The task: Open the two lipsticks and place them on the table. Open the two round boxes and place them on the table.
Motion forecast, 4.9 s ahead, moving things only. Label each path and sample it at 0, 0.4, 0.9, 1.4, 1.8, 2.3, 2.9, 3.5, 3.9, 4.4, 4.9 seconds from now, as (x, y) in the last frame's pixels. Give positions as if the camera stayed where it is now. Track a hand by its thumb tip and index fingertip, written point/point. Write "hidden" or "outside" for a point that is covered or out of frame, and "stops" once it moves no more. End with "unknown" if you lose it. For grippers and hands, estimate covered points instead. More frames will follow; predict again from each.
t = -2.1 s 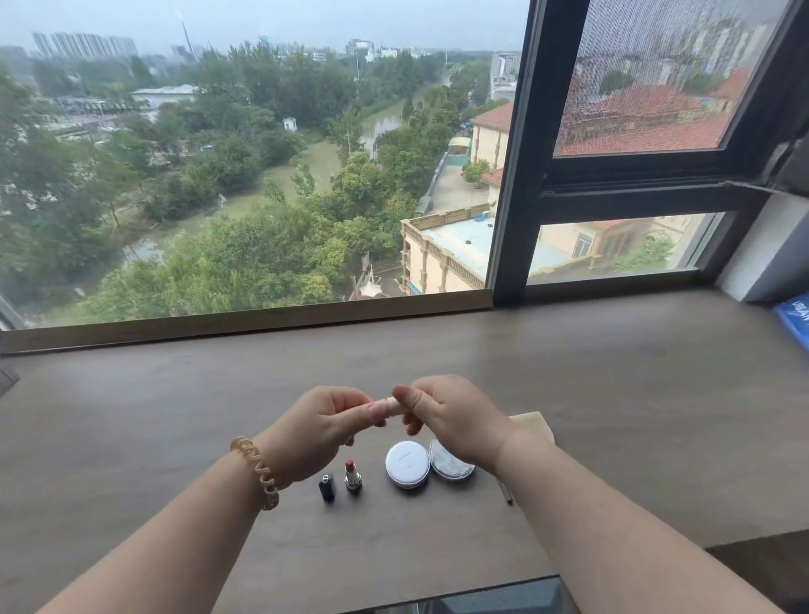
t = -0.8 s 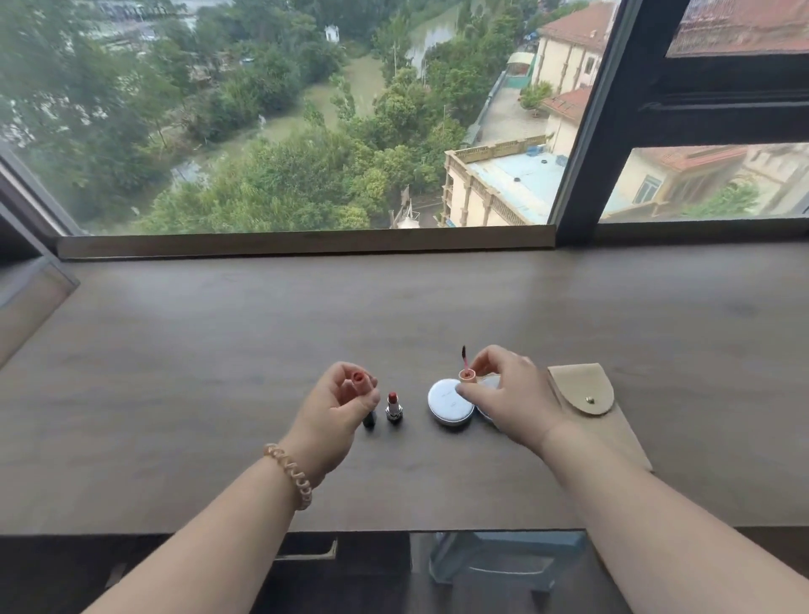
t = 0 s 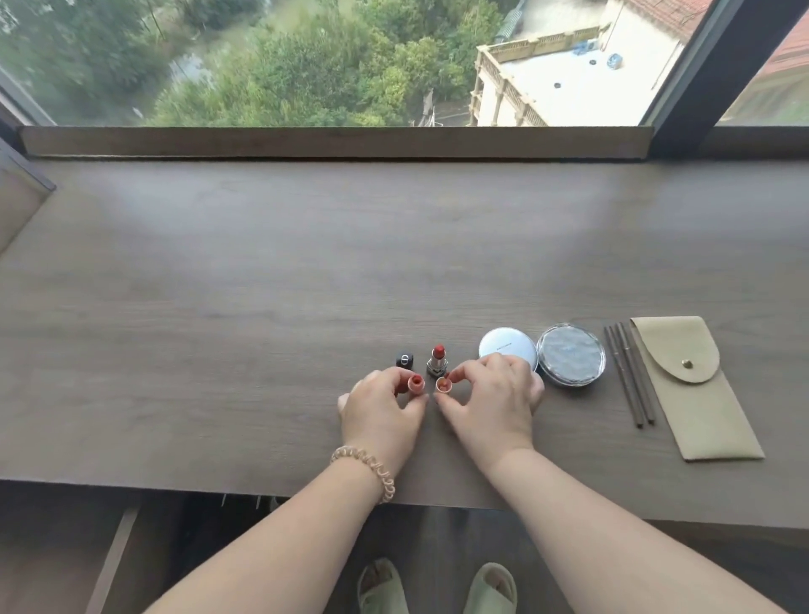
smooth silver round compact: (507, 349) (507, 349) (507, 349) (542, 328) (608, 366) (586, 372) (549, 402) (521, 396) (504, 389) (495, 388) (495, 388)
clear-lidded round compact with black puff: (570, 356) (570, 356) (570, 356) (570, 356) (570, 356) (570, 356) (570, 356) (570, 356) (569, 356) (569, 356) (620, 346)
left hand: (426, 387)/(419, 387) (427, 388)/(416, 388) (459, 366)/(433, 307) (566, 384)/(499, 301) (658, 379)/(622, 339) (649, 405)/(632, 380) (537, 419)/(590, 402) (506, 414)/(517, 407) (489, 402)/(486, 395) (477, 399)/(459, 405) (619, 383)/(563, 352)
right hand: (435, 390)/(451, 385) (433, 401)/(453, 385) (493, 381)/(507, 316) (557, 363)/(538, 304) (664, 399)/(607, 332) (635, 402)/(572, 330) (631, 318)/(582, 350) (539, 319)/(539, 348) (514, 315)/(513, 334) (549, 349)/(556, 313) (597, 367)/(595, 303)

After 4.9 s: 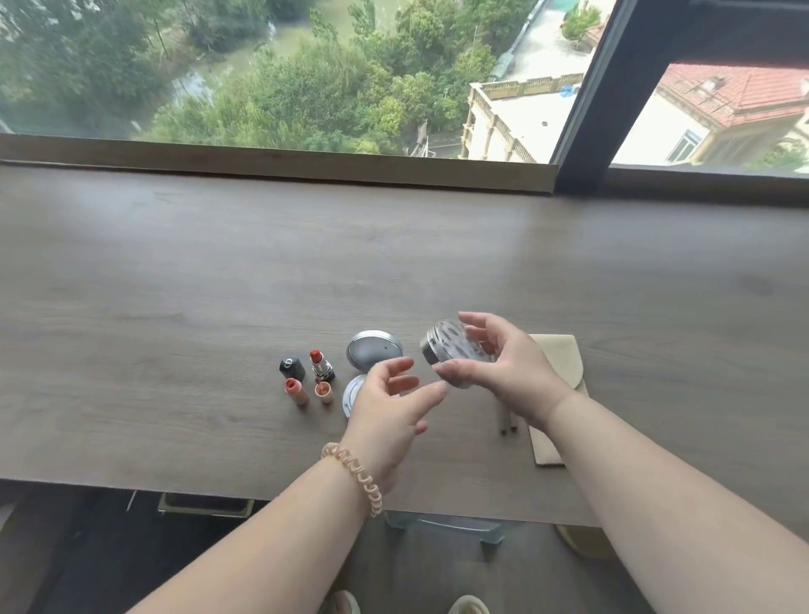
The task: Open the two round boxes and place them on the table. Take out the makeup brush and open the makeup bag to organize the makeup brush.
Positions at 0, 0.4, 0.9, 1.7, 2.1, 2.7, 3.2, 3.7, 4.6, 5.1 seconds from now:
clear-lidded round compact with black puff: (454, 351) (525, 328) (590, 352) (519, 371) (476, 382) (447, 394) (437, 395) (443, 398) (465, 418) (465, 418)
dark brown makeup pencil: (514, 408) (514, 408) (514, 408) (514, 408) (514, 408) (514, 408) (514, 408) (510, 384) (529, 347) (630, 321)
left hand: (449, 384)/(420, 357) (575, 383)/(529, 313) (630, 386)/(582, 321) (527, 417)/(527, 393) (485, 421)/(484, 396) (456, 423)/(430, 413) (446, 418)/(424, 416) (444, 417)/(410, 406) (468, 389)/(459, 362) (564, 354)/(559, 370)
right hand: (438, 370)/(455, 315) (544, 349)/(517, 306) (610, 373)/(559, 307) (576, 253)/(518, 294) (508, 298)/(487, 313) (448, 323)/(450, 345) (448, 334)/(450, 354) (503, 349)/(510, 358) (543, 368)/(554, 385) (633, 279)/(613, 319)

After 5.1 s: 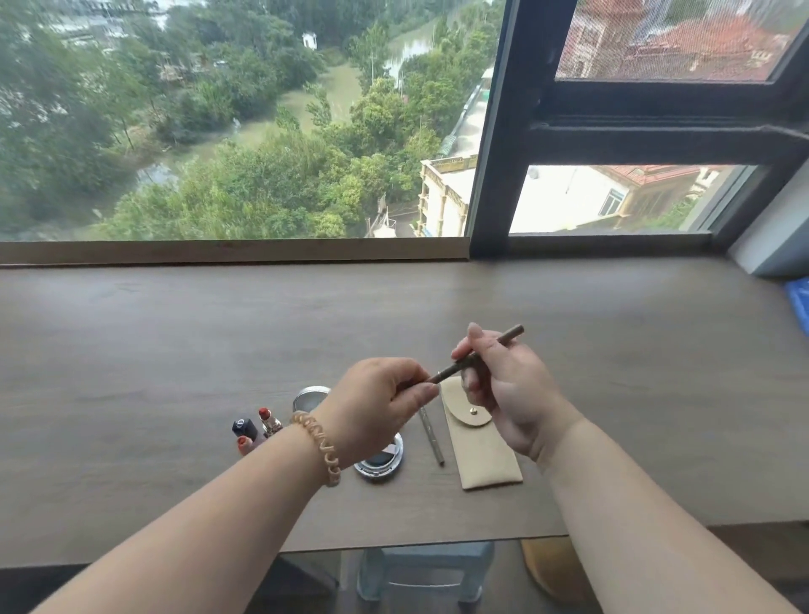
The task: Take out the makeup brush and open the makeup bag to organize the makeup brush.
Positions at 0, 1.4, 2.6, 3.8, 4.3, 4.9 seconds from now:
dark brown makeup pencil: (475, 356) (448, 415) (444, 421) stops
brown makeup pencil: (431, 434) (431, 434) (441, 405) (483, 346) (587, 348) (427, 420)
left hand: (435, 384)/(432, 396) (413, 440)/(413, 451) (390, 428)/(386, 433) (450, 367)/(450, 380) (362, 411)/(362, 410) (419, 424)/(412, 426)
right hand: (468, 327)/(459, 355) (433, 434)/(434, 402) (450, 424)/(457, 433) (480, 321)/(475, 341) (573, 343)/(569, 337) (427, 484)/(427, 439)

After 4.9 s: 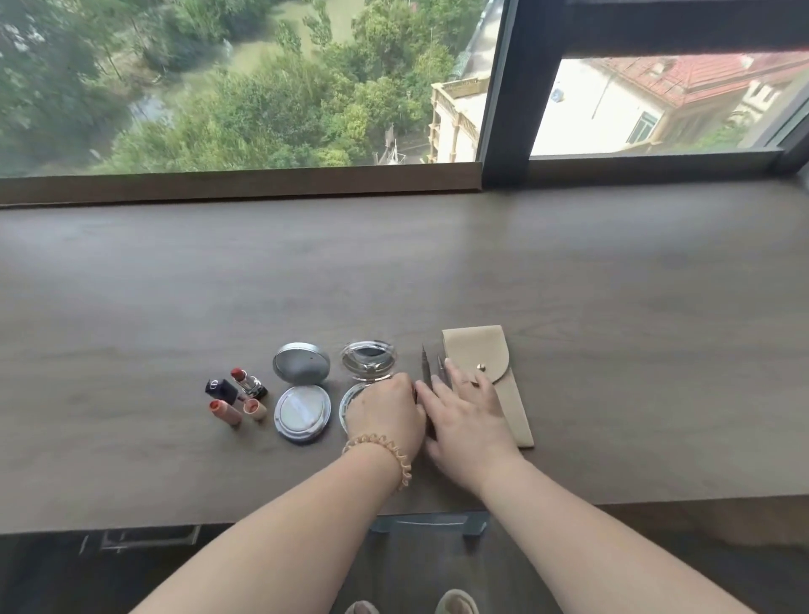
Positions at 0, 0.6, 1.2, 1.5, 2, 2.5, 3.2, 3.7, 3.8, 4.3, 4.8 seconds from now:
beige makeup brush pouch: (488, 385) (488, 385) (488, 391) (503, 370) (546, 398) (534, 547) (587, 579) (575, 527) (557, 499) (541, 431) (521, 424)
bunch of gold makeup brushes: hidden hidden hidden hidden hidden (611, 436) (646, 481) (620, 404) (597, 384) (548, 328) (516, 360)
left hand: (417, 385)/(409, 386) (451, 394)/(442, 380) (475, 415)/(475, 390) (498, 378)/(445, 352) (548, 391)/(565, 377) (552, 556)/(562, 512) (619, 596)/(628, 539) (613, 562)/(604, 497) (598, 540)/(580, 478) (569, 463)/(559, 425) (515, 466)/(494, 445)
right hand: (426, 450)/(427, 400) (490, 405)/(496, 366) (477, 385)/(481, 365) (508, 348)/(505, 357) (557, 354)/(541, 354) (584, 354)/(582, 298) (580, 443)/(603, 445) (586, 314)/(604, 349) (575, 314)/(599, 350) (605, 295)/(603, 331) (529, 391)/(536, 393)

